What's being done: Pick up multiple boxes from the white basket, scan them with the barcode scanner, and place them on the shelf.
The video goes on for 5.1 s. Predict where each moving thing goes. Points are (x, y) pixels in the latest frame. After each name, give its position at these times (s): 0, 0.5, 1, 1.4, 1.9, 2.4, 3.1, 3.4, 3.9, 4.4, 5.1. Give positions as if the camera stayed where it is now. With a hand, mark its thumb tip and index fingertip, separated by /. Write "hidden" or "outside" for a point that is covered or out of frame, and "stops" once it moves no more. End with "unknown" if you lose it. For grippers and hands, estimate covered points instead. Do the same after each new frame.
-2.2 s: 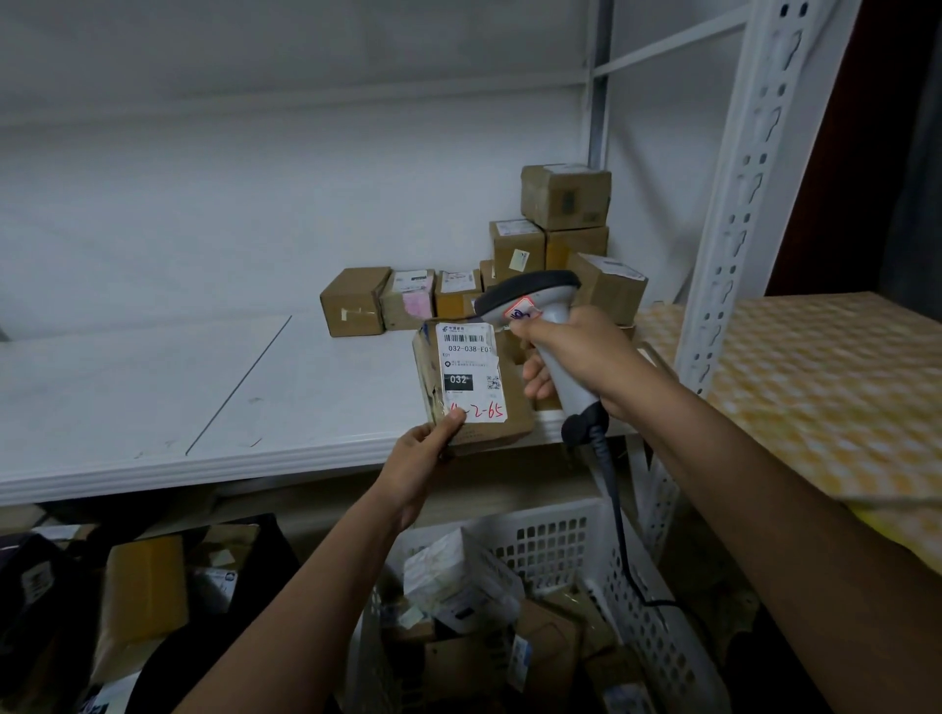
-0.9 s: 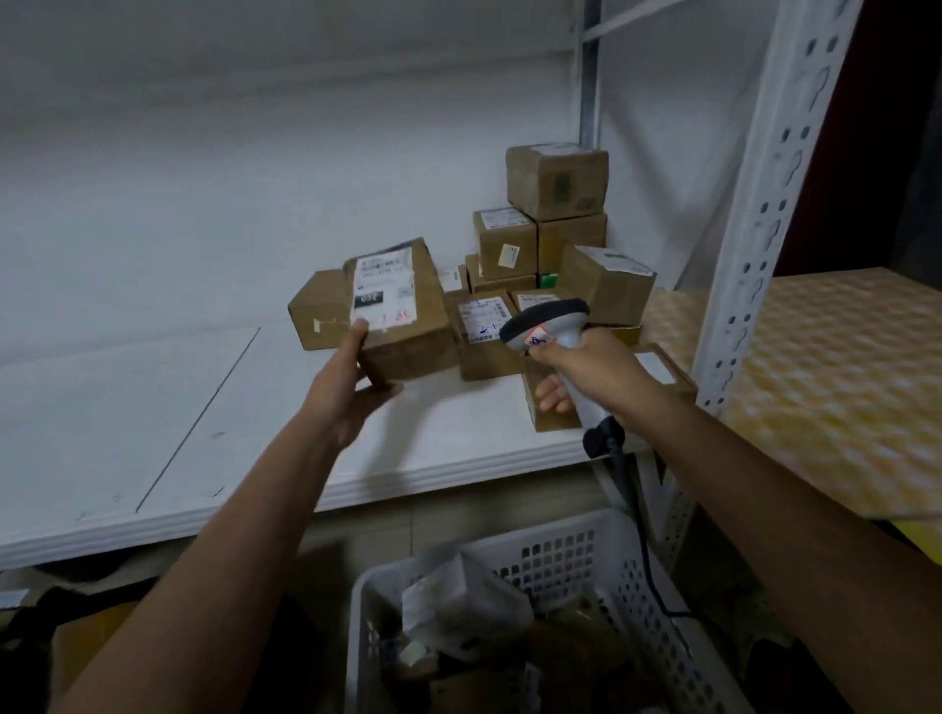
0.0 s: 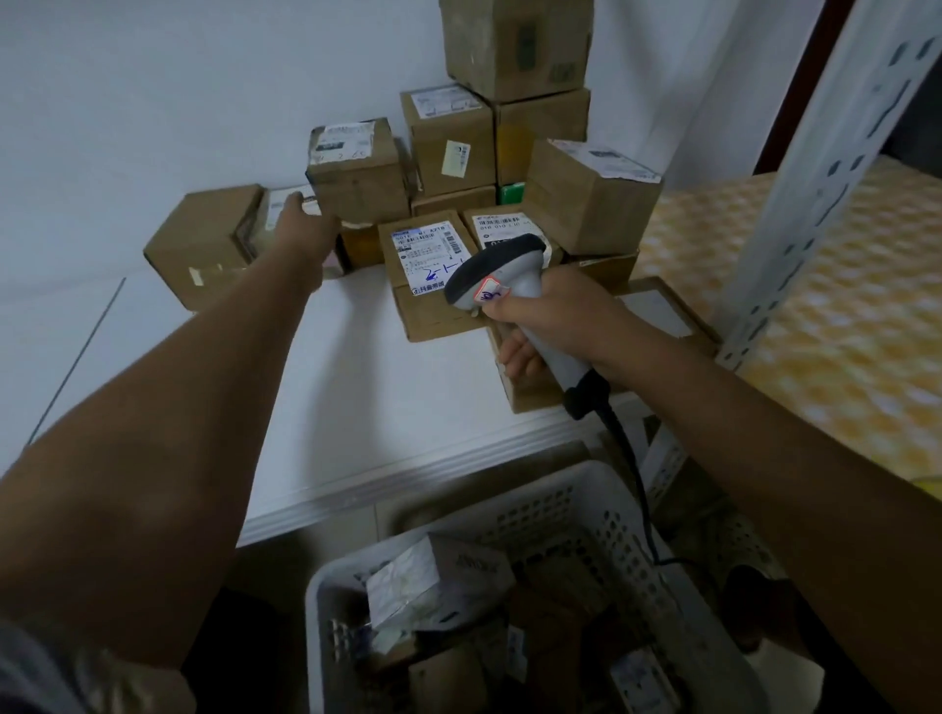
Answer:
handheld barcode scanner: (530, 302) (542, 468) (540, 614) (549, 589) (550, 582) (567, 574) (662, 570) (705, 498) (698, 412) (620, 409) (631, 425)
white patterned box: (437, 584) (437, 584) (437, 584) (455, 580) (453, 580) (458, 599) (508, 625) (403, 476) (353, 401) (363, 366) (357, 365)
left hand: (347, 207)/(310, 194) (333, 407)/(343, 371) (391, 625)/(395, 588) (446, 599)/(416, 539) (457, 610)/(434, 545) (465, 616)/(424, 551) (394, 669)/(421, 651) (237, 616)/(319, 573) (355, 528)/(362, 500) (371, 496)/(384, 479) (369, 489)/(380, 480)
right hand: (480, 302)/(500, 336) (489, 489)/(504, 494) (522, 628)/(548, 644) (521, 597)/(544, 623) (521, 586)/(543, 634) (535, 581)/(550, 616) (605, 550)/(620, 588) (639, 488)/(629, 516) (624, 403)/(616, 433) (520, 426)/(533, 429) (535, 451)/(546, 446)

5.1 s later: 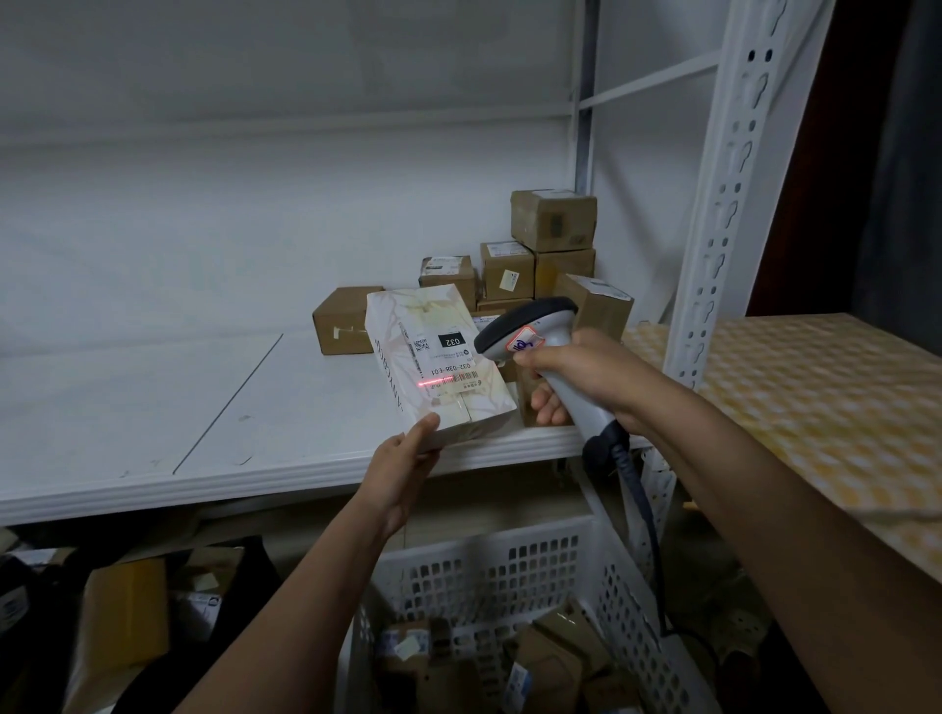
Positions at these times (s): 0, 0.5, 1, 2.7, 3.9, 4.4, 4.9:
handheld barcode scanner: (556, 358) (544, 352) (499, 343) (489, 369) (610, 600) (617, 590) (585, 556)
white patterned box: (440, 364) (403, 383) (378, 298) (387, 284) hidden hidden (387, 291)
flat brown box with blue-white barcode sticker: (543, 673) (543, 673) (543, 673) (543, 673) (543, 673) (546, 680) (524, 592)
left hand: (437, 420)/(443, 422) (376, 415)/(385, 417) (337, 299)/(359, 307) (371, 293)/(367, 306) (541, 639)/(524, 624) (549, 665)/(550, 653) (480, 576)/(476, 581)
right hand: (516, 355)/(526, 374) (504, 349)/(515, 369) (470, 334)/(477, 362) (459, 365)/(467, 388) (580, 589)/(591, 617) (588, 572)/(593, 603) (555, 548)/(559, 571)

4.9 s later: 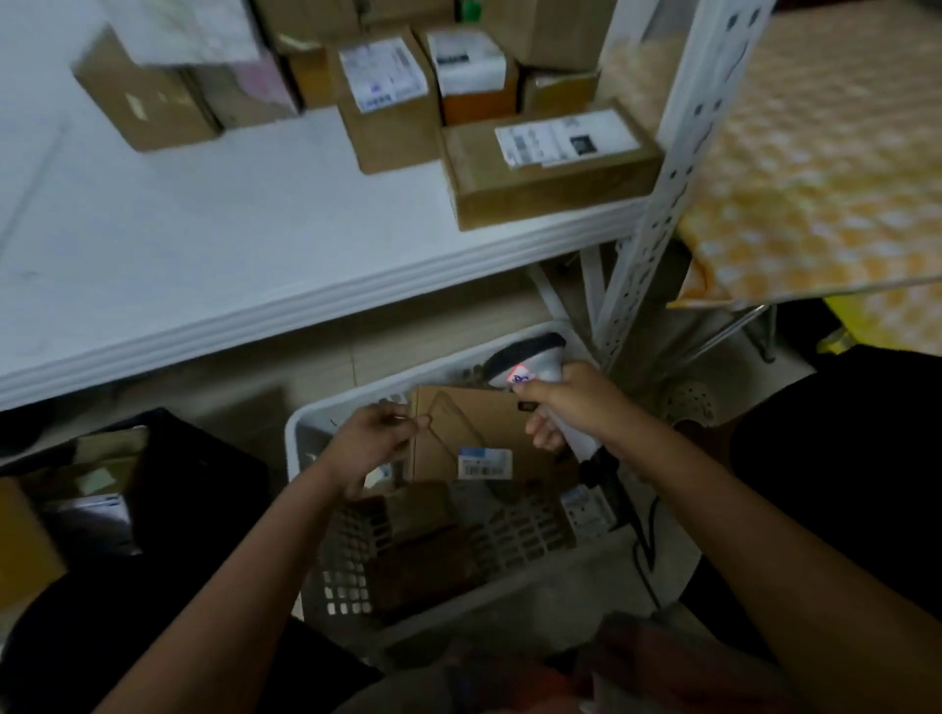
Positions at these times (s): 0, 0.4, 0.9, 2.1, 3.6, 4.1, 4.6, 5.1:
handheld barcode scanner: (549, 387) (559, 278) (515, 100) (523, 81) (464, 154) (461, 404) (487, 431) (483, 420)
flat brown box with blue-white barcode sticker: (478, 434) (456, 394) (309, 211) (283, 175) outside stops
small brown box with blue-printed tape: (377, 477) (377, 477) (377, 477) (377, 477) (377, 477) (377, 477) (377, 477) (374, 453)
left hand: (426, 422)/(424, 425) (365, 376)/(378, 382) (222, 228)/(248, 231) (202, 213)/(189, 197) (232, 83)/(222, 66) (375, 448)/(381, 445) (396, 488)/(386, 441) (402, 463)/(366, 415)
right hand: (512, 385)/(518, 407) (496, 281)/(506, 308) (419, 107)/(443, 144) (442, 86)/(467, 137) (411, 157)/(434, 208) (434, 420)/(465, 447) (461, 431)/(481, 465) (454, 418)/(469, 454)

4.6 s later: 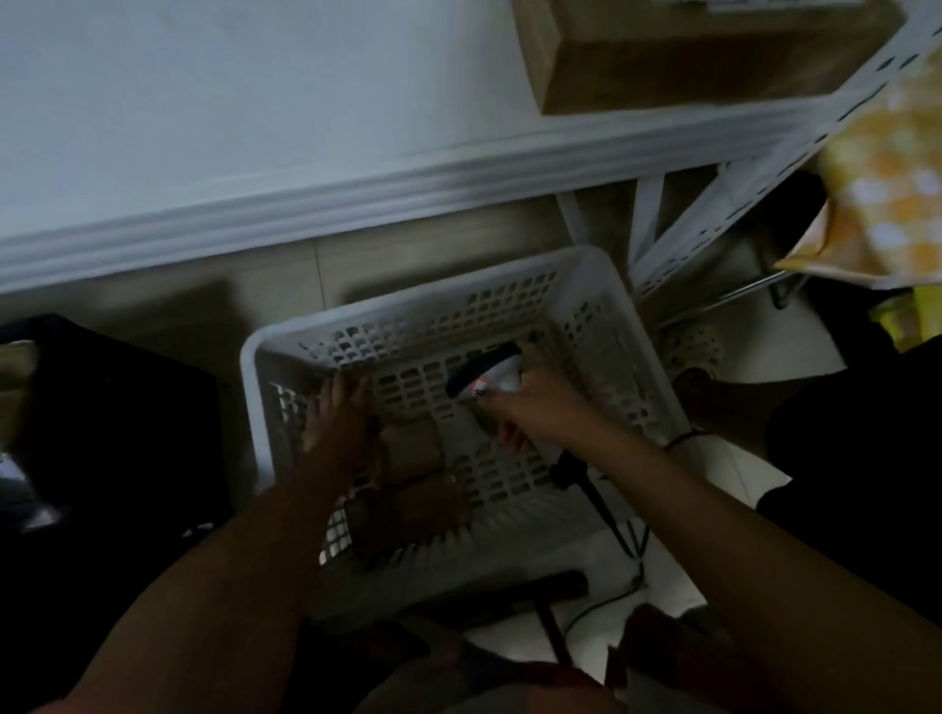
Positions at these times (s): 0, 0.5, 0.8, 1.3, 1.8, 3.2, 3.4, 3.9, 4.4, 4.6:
handheld barcode scanner: (508, 392) (502, 375) (538, 339) (787, 271) outside outside outside outside outside outside
small brown box with blue-printed tape: (350, 408) (354, 390) (416, 368) (463, 313) (309, 16) outside (207, 3) (271, 30) (399, 24) outside
left hand: (378, 426)/(366, 371) (390, 405)/(344, 342) (390, 367)/(376, 370) (429, 341)/(321, 189) (381, 223)/outside (301, 111)/outside (302, 191)/outside outside (427, 148)/(274, 13) (391, 160)/outside
right hand: (475, 387)/(499, 432) (467, 370)/(481, 414) (500, 344)/(509, 378) (716, 254)/(682, 310) outside outside outside outside outside/(544, 0) outside/(594, 2)

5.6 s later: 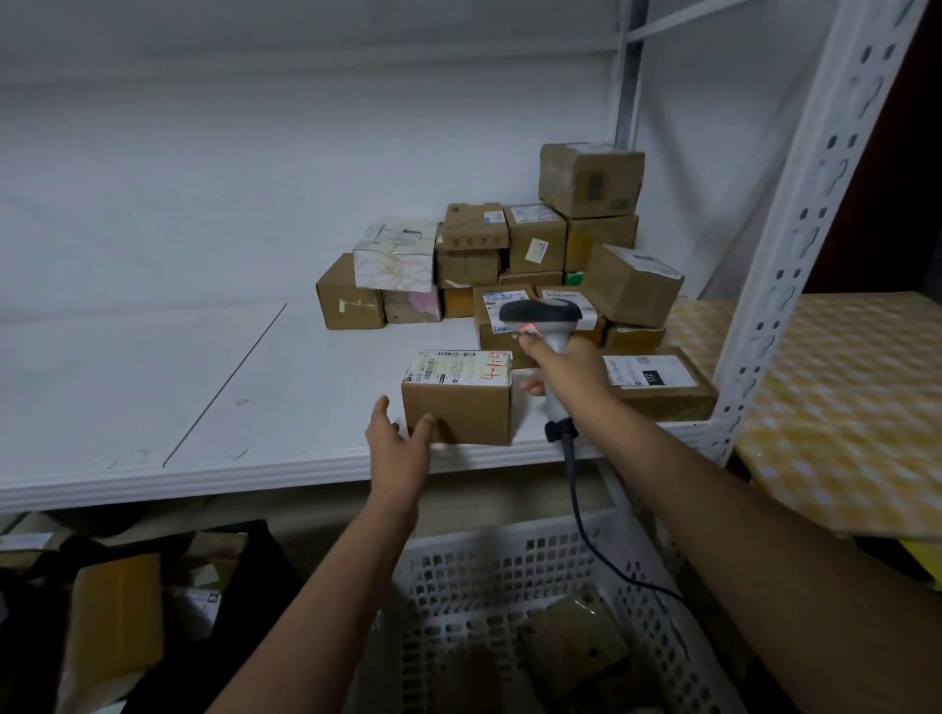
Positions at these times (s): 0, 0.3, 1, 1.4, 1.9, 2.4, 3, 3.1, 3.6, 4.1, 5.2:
handheld barcode scanner: (552, 346) (532, 352) (526, 361) (582, 326) (599, 333) (594, 334) (618, 332) (629, 317) (594, 321) (564, 342) (578, 592)
small brown box with blue-printed tape: (458, 396) (445, 403) (433, 403) (466, 388) (475, 380) (474, 377) (454, 374) (452, 352) (440, 339) (457, 324) (458, 338)
left hand: (428, 413)/(385, 392) (394, 418)/(387, 429) (441, 427)/(444, 421) (486, 410)/(459, 398) (489, 403)/(464, 390) (487, 402)/(466, 387) (431, 366)/(446, 375) (425, 344)/(442, 352) (417, 313)/(417, 334) (449, 315)/(447, 321) (494, 679)/(491, 666)
right hand: (523, 330)/(529, 351) (501, 339)/(503, 351) (491, 352)/(492, 363) (538, 319)/(541, 339) (548, 328)/(556, 348) (548, 325)/(547, 344) (578, 315)/(581, 340) (589, 303)/(594, 335) (562, 311)/(566, 339) (538, 336)/(543, 358) (550, 593)/(562, 626)

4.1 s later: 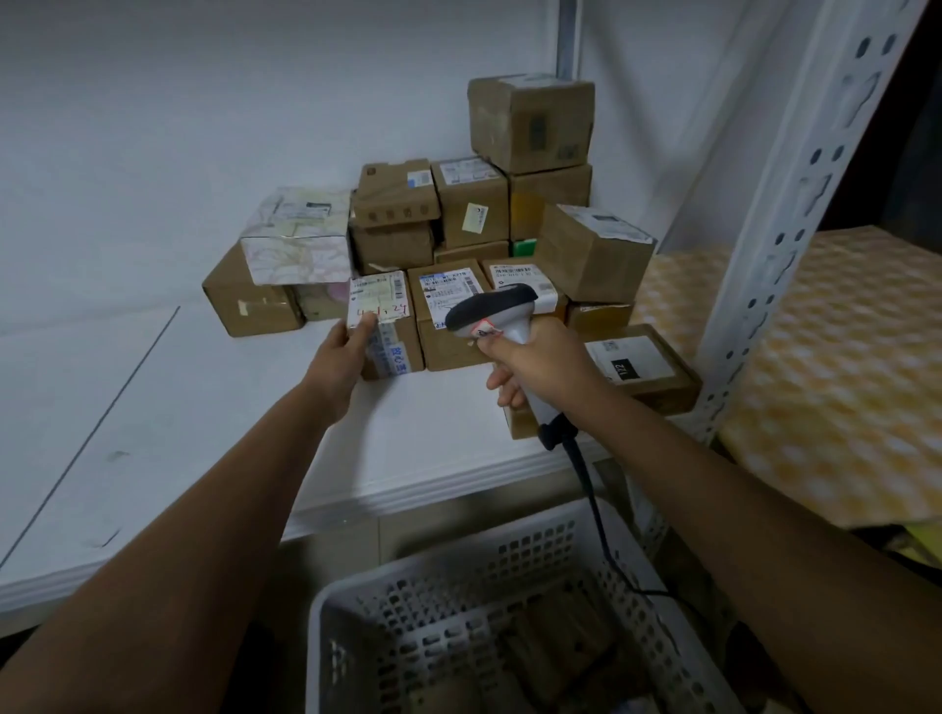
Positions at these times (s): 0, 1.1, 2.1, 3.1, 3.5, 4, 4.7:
handheld barcode scanner: (517, 343) (560, 628) (569, 622) (633, 499) (627, 386) (607, 397) (600, 388)
brown box with blue-marked 070 label: (443, 696) (443, 696) (470, 659) (499, 555) (419, 427) (419, 338) (412, 325)
left hand: (372, 314)/(373, 319) outside/(471, 701) (469, 649)/(448, 635) (446, 640)/(470, 612) (400, 538)/(419, 503) (428, 411)/(430, 409) (423, 398)/(419, 391)
right hand: (484, 338)/(492, 366) (528, 632)/(545, 672) (538, 611)/(544, 647) (580, 488)/(596, 489) (569, 379)/(564, 392) (516, 382)/(530, 411) (518, 376)/(532, 388)

